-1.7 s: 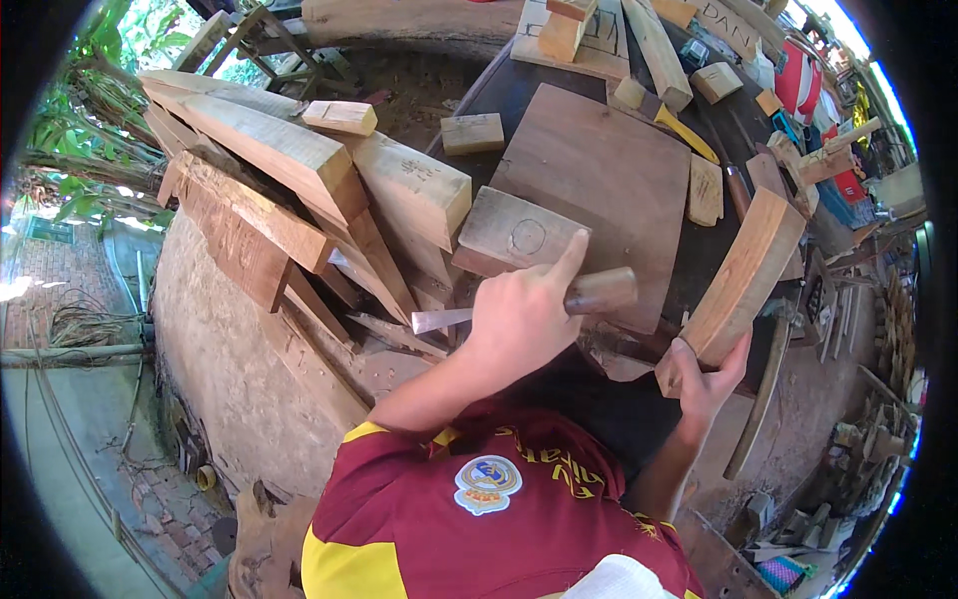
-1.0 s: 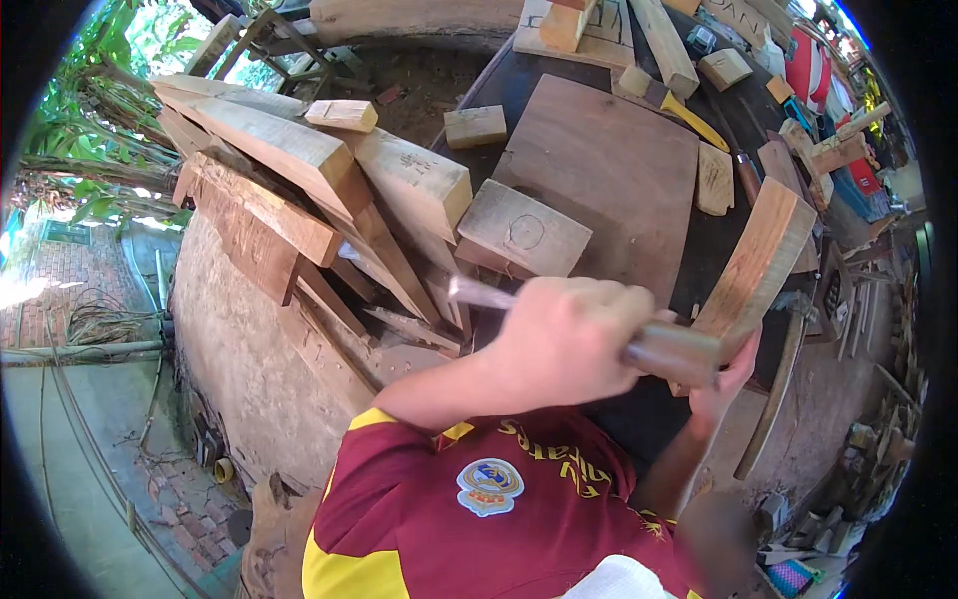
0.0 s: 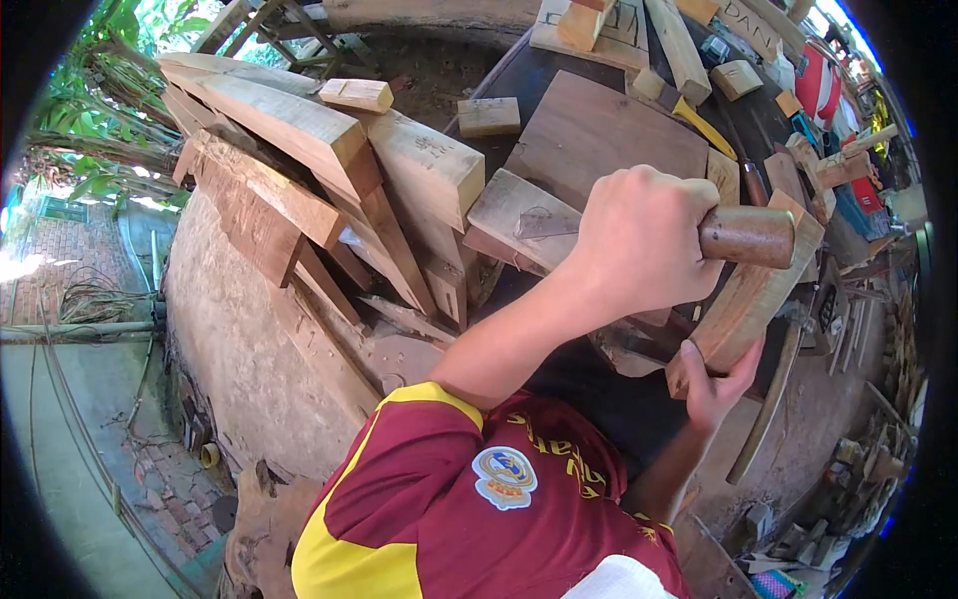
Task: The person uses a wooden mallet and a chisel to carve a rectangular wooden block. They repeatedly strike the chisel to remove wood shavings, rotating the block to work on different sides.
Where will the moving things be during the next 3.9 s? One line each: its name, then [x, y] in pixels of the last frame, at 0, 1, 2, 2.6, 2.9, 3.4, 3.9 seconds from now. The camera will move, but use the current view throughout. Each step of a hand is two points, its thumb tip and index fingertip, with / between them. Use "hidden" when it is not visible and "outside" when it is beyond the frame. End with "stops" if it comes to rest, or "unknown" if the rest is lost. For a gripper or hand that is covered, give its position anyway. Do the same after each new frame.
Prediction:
chisel with wooden handle: [659, 232] [664, 236] [659, 226] [635, 214] [596, 341] [524, 266] [522, 251]
long wooden mallet block: [753, 295] [822, 385] [849, 348] [826, 343] [780, 353] [761, 360] [751, 359]
rectangular wooden block with circle mark: [528, 226] [528, 226] [528, 226] [528, 226] [528, 226] [557, 215] [542, 199]
left hand: [700, 240]/[686, 225] [708, 250]/[696, 236] [705, 239]/[693, 227] [681, 235]/[670, 219] [618, 359]/[638, 338] [548, 272]/[584, 215] [558, 245]/[562, 194]
right hand: [693, 345]/[759, 317] [771, 369]/[822, 382] [789, 361]/[841, 358] [771, 346]/[823, 345] [718, 373]/[773, 366] [698, 379]/[752, 371] [692, 381]/[745, 373]

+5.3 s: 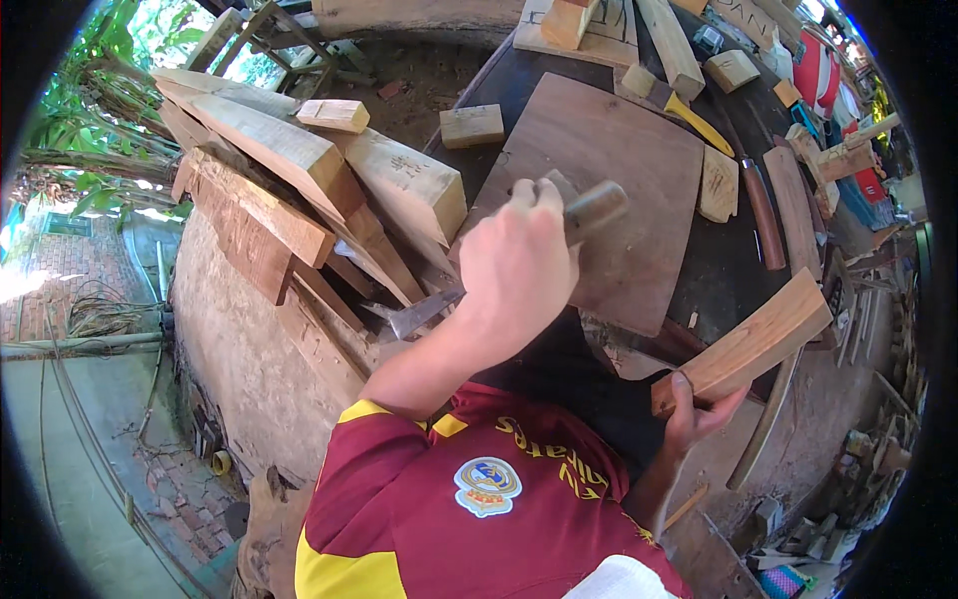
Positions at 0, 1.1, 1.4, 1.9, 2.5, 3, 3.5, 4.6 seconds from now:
chisel with wooden handle: [512, 261] [646, 185] [547, 74] [502, 230] [498, 280] [663, 349] [596, 328] [517, 291]
long wooden mallet block: [748, 344] [752, 338] [751, 333] [741, 331] [740, 333] [754, 319] [744, 329] [732, 330]
rectangular wooden block with circle mark: [531, 214] [497, 215] [501, 231] [492, 216] [512, 227] [517, 237] [517, 237] [523, 231]
left hand: [567, 241]/[544, 203] [702, 182]/[675, 155] [637, 52]/[577, 42] [556, 199]/[536, 167] [526, 285]/[583, 240] [681, 385]/[716, 376] [628, 379]/[651, 348] [559, 278]/[530, 206]
right hand: [683, 375]/[743, 362] [680, 373]/[744, 359] [677, 371]/[741, 360] [667, 371]/[731, 353] [664, 373]/[729, 360] [676, 374]/[716, 358] [672, 381]/[721, 364] [666, 376]/[726, 352]

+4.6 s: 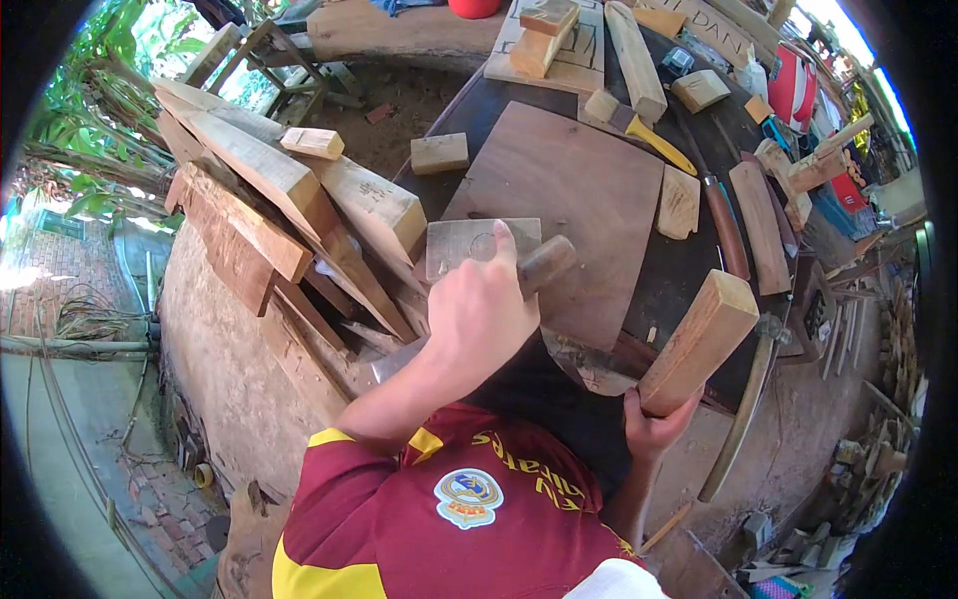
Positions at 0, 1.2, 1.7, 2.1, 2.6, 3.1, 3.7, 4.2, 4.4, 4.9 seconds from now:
chisel with wooden handle: [479, 307] [610, 282] [610, 266] [610, 265] [610, 267] [608, 266] [604, 267] [601, 250] stops
long wooden mallet block: [699, 344] [710, 361] [707, 359] [706, 360] [706, 360] [706, 359] [703, 360] [857, 438] [868, 441] [854, 423]
left hand: [520, 295]/[492, 227] [656, 304]/[652, 281] [651, 290]/[651, 253] [649, 290]/[645, 254] [650, 292]/[646, 256] [649, 290]/[645, 257] [640, 294]/[636, 264] [645, 269]/[630, 241] [649, 267]/[634, 243] [650, 269]/[639, 245]
right hand: [633, 391]/[694, 367] [640, 389]/[711, 376] [638, 391]/[709, 373] [640, 392]/[708, 374] [641, 392]/[708, 374] [641, 391]/[709, 373] [640, 394]/[708, 372] [824, 414]/[870, 442] [809, 386]/[868, 409] [789, 382]/[850, 396]

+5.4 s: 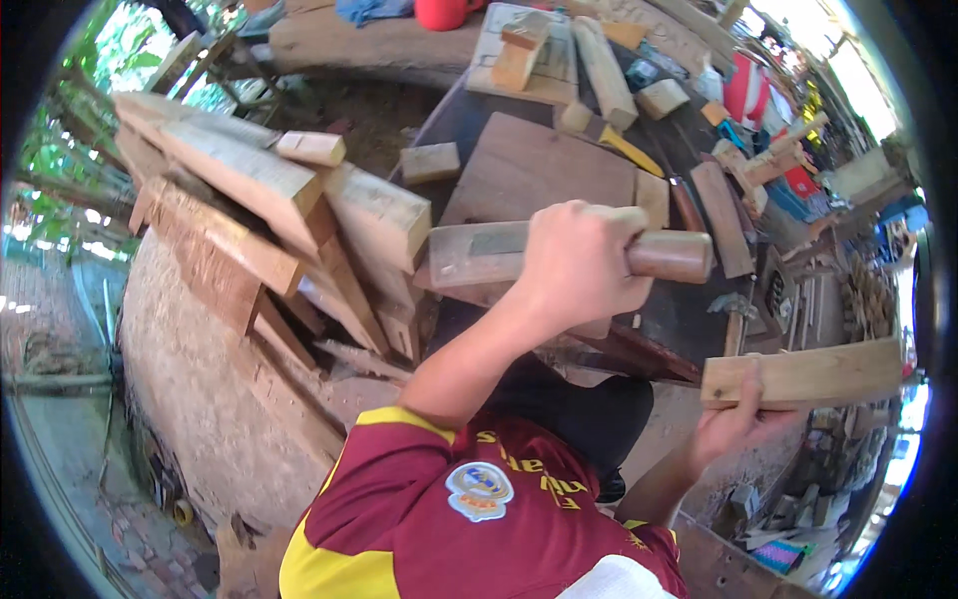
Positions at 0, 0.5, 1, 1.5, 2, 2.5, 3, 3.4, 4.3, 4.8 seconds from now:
chisel with wooden handle: [596, 249] [596, 252] [598, 254] [598, 253] [580, 243] [552, 367] [409, 298] [413, 307] [591, 317] [588, 248]
long wooden mallet block: [804, 376] [765, 381] [763, 376] [810, 361] [809, 286] [747, 337] [703, 345] [696, 354] [691, 347] [689, 348]
left hand: [632, 264]/[623, 247] [628, 267]/[618, 250] [628, 266]/[618, 247] [632, 264]/[622, 245] [620, 257]/[606, 237] [578, 395]/[593, 377] [451, 288]/[452, 236] [489, 286]/[425, 274] [626, 346]/[642, 318] [631, 258]/[623, 227]
right hand: [756, 363]/[799, 369] [707, 389]/[763, 371] [704, 372]/[767, 362] [785, 335]/[835, 341] [758, 306]/[810, 289] [698, 349]/[742, 331] [655, 374]/[699, 348] [647, 385]/[689, 360] [634, 390]/[682, 362] [637, 385]/[684, 355]

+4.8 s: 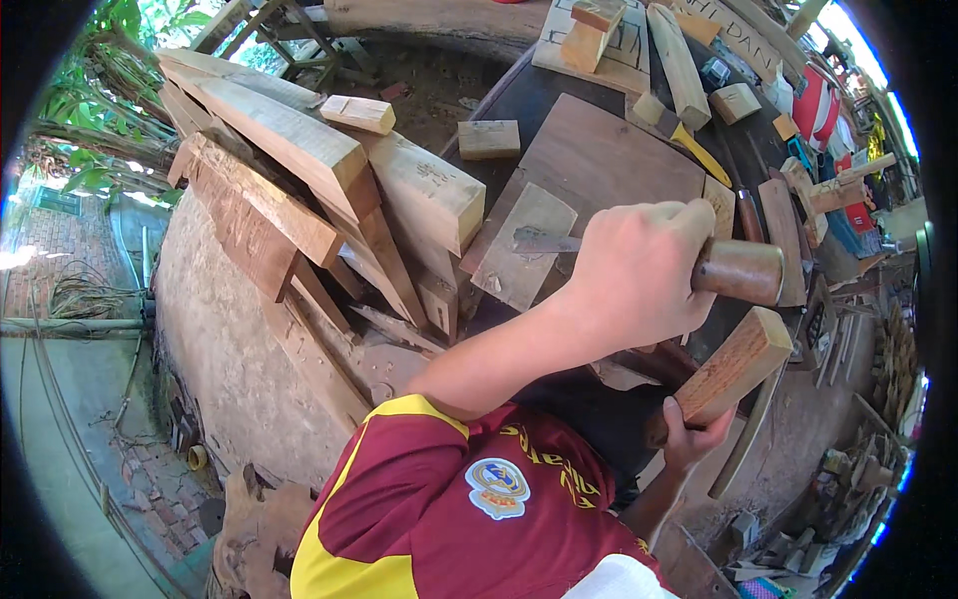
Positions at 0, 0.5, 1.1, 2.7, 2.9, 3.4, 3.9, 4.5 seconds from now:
chisel with wooden handle: [651, 258] [651, 237] [652, 228] [640, 191] [645, 198] [648, 235] [458, 315] [461, 313]
long wooden mallet block: [729, 373] [729, 373] [729, 369] [852, 386] [867, 315] [855, 368] [736, 384] [702, 328]
left hand: [694, 276]/[692, 242] [702, 242]/[687, 227] [701, 230]/[693, 208] [688, 185]/[668, 173] [692, 189]/[672, 177] [698, 254]/[691, 235] [517, 310]/[494, 305] [520, 310]/[496, 306]
right hand: [671, 402]/[723, 379] [673, 402]/[724, 380] [671, 401]/[728, 376] [813, 375]/[857, 375] [862, 295]/[907, 298] [846, 355]/[875, 355] [684, 396]/[728, 383] [659, 373]/[711, 333]

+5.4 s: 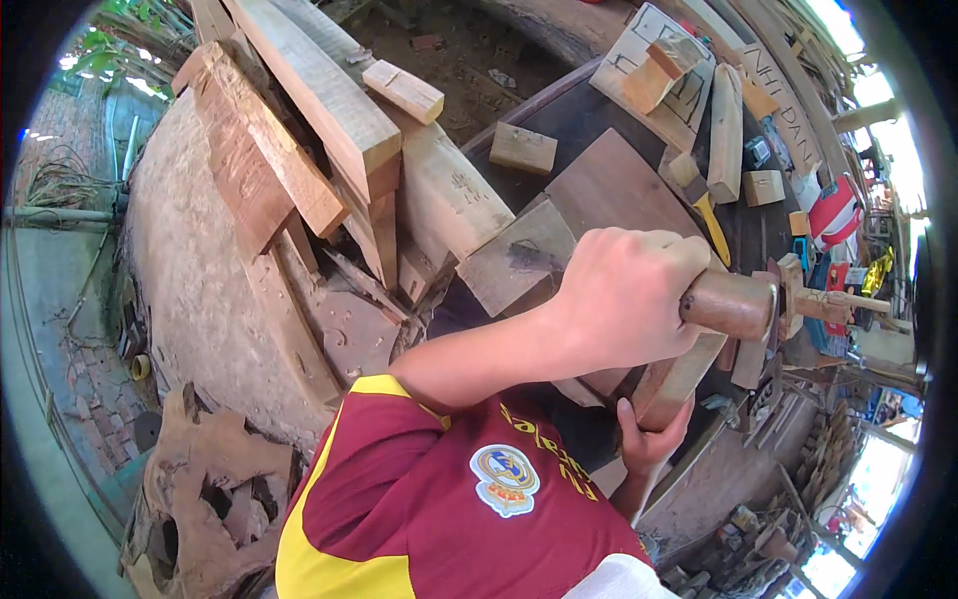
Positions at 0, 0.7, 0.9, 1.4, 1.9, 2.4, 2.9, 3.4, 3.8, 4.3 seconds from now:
chisel with wooden handle: [647, 285] [646, 279] [641, 282] [643, 271] [634, 277] [625, 272] [639, 323] [575, 363] [436, 313] [422, 327]
long wooden mallet block: [681, 367] [688, 370] [757, 375] [773, 323] [768, 340] [774, 374] [757, 397] [749, 383] [679, 373] [667, 374]
left hand: [676, 311]/[686, 278] [677, 311]/[674, 283] [671, 312]/[665, 287] [679, 300]/[671, 280] [673, 301]/[669, 283] [668, 298]/[660, 283] [663, 358]/[667, 339] [603, 390]/[612, 375] [462, 317]/[471, 302] [447, 327]/[493, 271]
right hand: [625, 402]/[682, 374] [629, 401]/[690, 372] [696, 394]/[759, 379] [726, 365]/[792, 373] [717, 373]/[772, 372] [725, 378]/[775, 384] [708, 396]/[761, 401] [679, 399]/[735, 394] [624, 400]/[675, 384] [613, 404]/[663, 386]

